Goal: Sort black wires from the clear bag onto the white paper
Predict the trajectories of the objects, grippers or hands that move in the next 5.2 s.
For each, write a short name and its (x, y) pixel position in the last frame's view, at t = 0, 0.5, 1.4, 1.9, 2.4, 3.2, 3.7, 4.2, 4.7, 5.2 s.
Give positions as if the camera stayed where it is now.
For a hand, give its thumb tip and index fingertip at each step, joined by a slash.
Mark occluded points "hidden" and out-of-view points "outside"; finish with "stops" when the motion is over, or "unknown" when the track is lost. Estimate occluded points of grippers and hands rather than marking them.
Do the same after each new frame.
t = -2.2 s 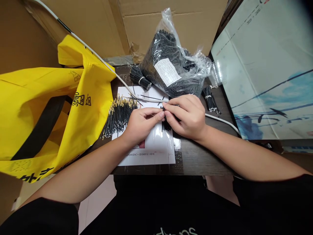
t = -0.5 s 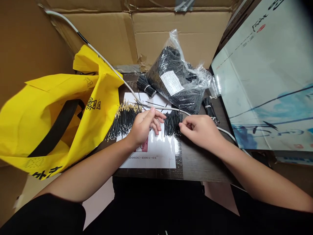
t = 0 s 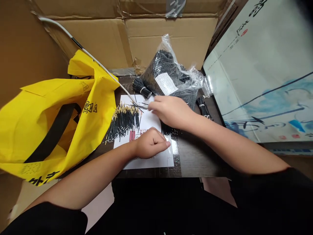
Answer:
short black wire with gold tip: hidden hidden (144, 117) (156, 118) (159, 111) (162, 113) (167, 118) (163, 118) (163, 118) (159, 119)
small black sleeve: hidden hidden hidden hidden hidden hidden hidden (175, 114) (171, 116) (168, 117)
left hand: (174, 146)/(151, 146) (171, 146)/(151, 145) (158, 121)/(160, 125) (163, 119)/(167, 128) (160, 118)/(164, 124) (162, 117)/(162, 128) (166, 122)/(170, 124) (162, 119)/(166, 121) (162, 120)/(166, 120) (161, 119)/(165, 119)
right hand: (154, 112)/(152, 113) (131, 120)/(132, 121) (145, 114)/(143, 115) (154, 116)/(147, 110) (179, 79)/(180, 80) (183, 78)/(184, 77) unknown

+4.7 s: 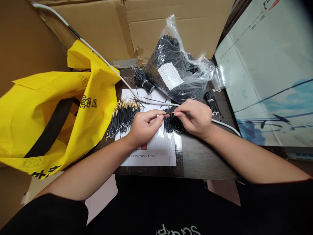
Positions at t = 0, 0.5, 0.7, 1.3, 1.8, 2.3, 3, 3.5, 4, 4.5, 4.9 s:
short black wire with gold tip: (164, 115) (160, 115) (160, 116) (159, 115) (158, 114) (161, 115) (165, 117) (166, 113) (164, 116) (161, 113) (180, 113)
small black sleeve: (173, 113) (170, 114) (169, 114) (169, 111) (169, 109) (169, 111) (170, 112) (167, 109) (162, 105) (157, 102) hidden
left hand: (163, 117)/(168, 117) (162, 116)/(167, 115) (162, 116)/(166, 115) (163, 115)/(167, 114) (161, 112)/(166, 111) (164, 116)/(167, 115) (174, 119)/(174, 121) (171, 114)/(168, 122) (168, 111)/(167, 118) (164, 108)/(164, 110) (167, 113)/(168, 119)
right hand: (175, 114)/(175, 114) (173, 114)/(173, 114) (173, 114)/(172, 114) (171, 112)/(173, 111) (173, 110)/(172, 110) (175, 110)/(168, 110) (173, 110)/(172, 105) (171, 114)/(168, 113) (174, 114)/(169, 103) (164, 123)/(168, 128) (182, 115)/(185, 121)

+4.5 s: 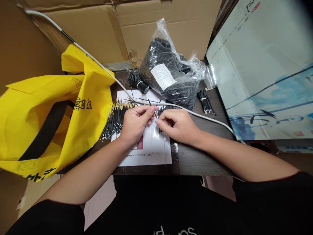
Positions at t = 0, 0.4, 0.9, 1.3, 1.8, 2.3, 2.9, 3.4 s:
short black wire with gold tip: (155, 113) (174, 112) (167, 109) hidden hidden hidden hidden hidden
left hand: (157, 107)/(158, 110) (160, 112)/(162, 118) (165, 133)/(147, 139) (165, 146)/(149, 148) (164, 142)/(149, 146) (163, 138)/(149, 144) (162, 136)/(151, 146) (163, 136)/(152, 147)
right hand: (158, 122)/(162, 127) (175, 114)/(179, 119) (169, 102)/(170, 105) (133, 108)/(132, 110) (127, 113)/(128, 112) (127, 110)/(129, 110) (126, 111)/(128, 111) (125, 111)/(127, 111)

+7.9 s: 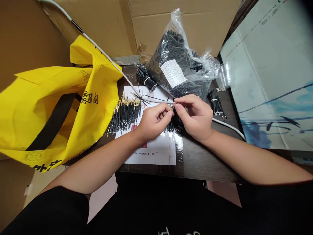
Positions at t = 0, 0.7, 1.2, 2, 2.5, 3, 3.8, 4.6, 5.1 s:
short black wire with gold tip: (167, 110) (167, 110) (167, 109) (168, 106) (169, 106) (164, 104) (175, 103) hidden hidden
small black sleeve: (173, 105) (173, 106) (172, 105) (167, 99) (168, 99) (164, 96) hidden hidden hidden
left hand: (172, 113)/(170, 118) (172, 112)/(172, 117) (174, 110)/(171, 116) (176, 109)/(172, 113) (180, 112)/(172, 117) (167, 100)/(169, 105) (167, 99)/(172, 106) (179, 144)/(160, 148) (179, 149)/(165, 151)
right hand: (177, 106)/(174, 103) (176, 106)/(174, 103) (175, 106)/(172, 103) (176, 108)/(170, 104) (176, 109)/(169, 104) (177, 108)/(179, 112) (180, 112)/(182, 117) (162, 99)/(158, 99) (130, 105)/(134, 106)

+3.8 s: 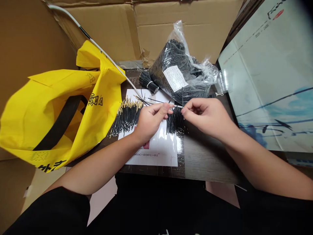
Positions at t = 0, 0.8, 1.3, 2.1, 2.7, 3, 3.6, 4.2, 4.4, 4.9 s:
short black wire with gold tip: hidden hidden hidden (145, 99) (163, 110) (168, 105) (169, 105) (173, 109) (172, 108) (170, 107)
left hand: (171, 102)/(175, 109) (182, 145)/(164, 148) (182, 149)/(168, 152) (179, 139)/(166, 146) (169, 109)/(169, 110) (169, 108)/(171, 116) (170, 110)/(174, 113) (174, 113)/(177, 110) (174, 113)/(177, 109) (173, 114)/(175, 110)
right hand: (183, 114)/(185, 119) (165, 102)/(161, 102) (134, 107)/(137, 108) (153, 99)/(147, 99) (173, 104)/(176, 106) (171, 103)/(175, 103) (168, 98)/(172, 101) (192, 76)/(192, 75) (194, 76)/(191, 75) (194, 73)/(192, 73)

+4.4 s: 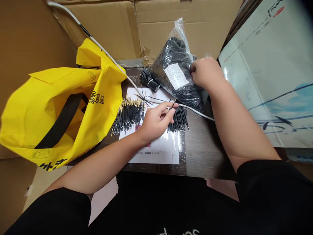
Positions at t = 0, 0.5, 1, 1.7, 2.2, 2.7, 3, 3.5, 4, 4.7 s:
short black wire with gold tip: (173, 106) (171, 105) (165, 102) (169, 105) (171, 107) stops
small black sleeve: hidden hidden (193, 48) (172, 101) (178, 103) (177, 105) (179, 104) (177, 106) (177, 105) (176, 103)
left hand: (175, 111)/(178, 107) (174, 112)/(176, 107) (166, 106)/(169, 108) (173, 106)/(173, 114) (174, 107)/(173, 117) (176, 110)/(175, 119) stops
right hand: (194, 75)/(191, 73) (195, 71)/(192, 71) (203, 48)/(202, 51) (175, 107)/(174, 106) (181, 102)/(180, 103) stops

